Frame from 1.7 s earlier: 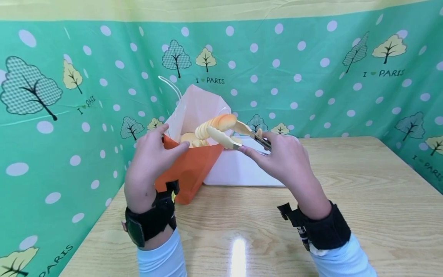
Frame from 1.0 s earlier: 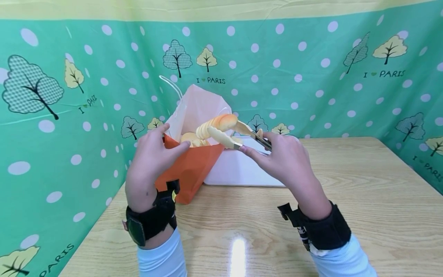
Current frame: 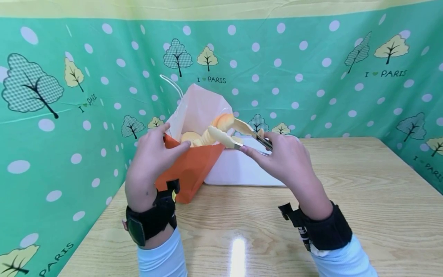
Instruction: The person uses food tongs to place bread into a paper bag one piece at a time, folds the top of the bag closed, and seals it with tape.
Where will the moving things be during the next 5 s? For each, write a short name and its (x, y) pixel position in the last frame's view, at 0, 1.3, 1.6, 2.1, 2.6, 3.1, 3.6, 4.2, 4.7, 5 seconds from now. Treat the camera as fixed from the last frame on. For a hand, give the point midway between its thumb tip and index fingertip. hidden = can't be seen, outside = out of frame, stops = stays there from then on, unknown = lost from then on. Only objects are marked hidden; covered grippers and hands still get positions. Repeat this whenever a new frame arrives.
orange paper bag: (192, 150) (181, 147) (174, 146) (171, 147) (170, 148) (171, 147) (173, 146) stops
metal food tongs with cream tips: (244, 138) (243, 135) (243, 130) (259, 131) (260, 140) (258, 148) (253, 147) (267, 161) (270, 161) (253, 161)
spiral horn bread roll: (217, 129) (163, 132) stops
ridged golden croissant: hidden (225, 142) (225, 142) (225, 142) (225, 142) (225, 142) (225, 142) (236, 155) (236, 162) (236, 162)
left hand: (174, 130) (148, 128) (137, 129) (127, 132) (130, 131) (132, 130) (136, 129) stops
right hand: (251, 146) (249, 139) (250, 133) (262, 136) (262, 151) (259, 155) (256, 155) (272, 165) (278, 166) (256, 169)

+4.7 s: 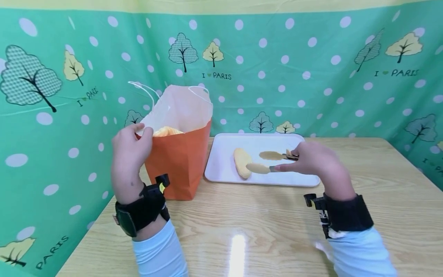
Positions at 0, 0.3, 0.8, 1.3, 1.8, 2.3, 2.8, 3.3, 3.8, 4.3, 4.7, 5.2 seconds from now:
orange paper bag: (178, 143) (178, 143) (179, 143) (179, 143) (179, 143) (181, 142) (181, 143) (180, 142) (184, 142) (189, 141) (191, 140) (193, 140)
metal food tongs with cream tips: (278, 162) (260, 162) (268, 162) (289, 158) (302, 150) (303, 151) (298, 155) (286, 162) (281, 161) (280, 159) (279, 153) (280, 151)
ridged golden croissant: (242, 163) (242, 163) (249, 161) (266, 155) (275, 148) (283, 150) (284, 149) (262, 160) (262, 159) (262, 158) (260, 149) (257, 164)
left hand: (138, 124) (138, 124) (138, 124) (140, 124) (141, 124) (143, 123) (143, 123) (143, 123) (152, 123) (161, 122) (163, 122) (165, 121)
right hand: (287, 168) (263, 171) (273, 169) (301, 164) (309, 159) (310, 159) (301, 162) (290, 169) (285, 168) (285, 165) (287, 158) (286, 159)

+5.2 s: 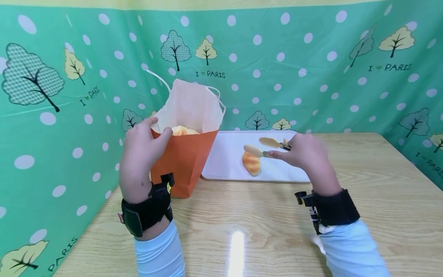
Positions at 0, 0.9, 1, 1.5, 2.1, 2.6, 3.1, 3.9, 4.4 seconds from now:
metal food tongs with cream tips: (274, 149) (266, 158) (266, 156) (270, 141) (267, 124) (263, 122) (255, 122) (251, 116) (243, 120)
ridged golden croissant: (251, 162) (250, 157) (250, 154) (252, 132) (247, 107) (242, 102) (234, 95) (226, 84) (214, 88)
right hand: (280, 157) (268, 164) (270, 162) (275, 149) (273, 130) (264, 137) (258, 135) (257, 126) (250, 131)

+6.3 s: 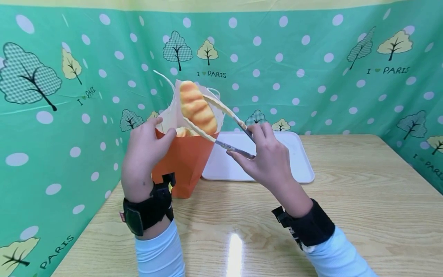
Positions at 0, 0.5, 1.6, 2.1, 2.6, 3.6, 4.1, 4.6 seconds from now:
orange paper bag: (187, 144) (187, 144) (187, 144) (187, 143) (187, 143) (179, 141) (168, 143) (168, 142)
metal food tongs with cream tips: (230, 133) (231, 133) (231, 134) (231, 134) (230, 134) (242, 123) (284, 111) (329, 126)
ridged golden croissant: (197, 109) (200, 110) (200, 110) (202, 121) (205, 129) (205, 129) hidden hidden
left hand: (161, 121) (163, 122) (163, 122) (163, 121) (162, 121) (149, 119) (129, 122) (120, 120)
right hand: (236, 144) (236, 144) (236, 144) (236, 145) (236, 145) (248, 132) (289, 119) (331, 134)

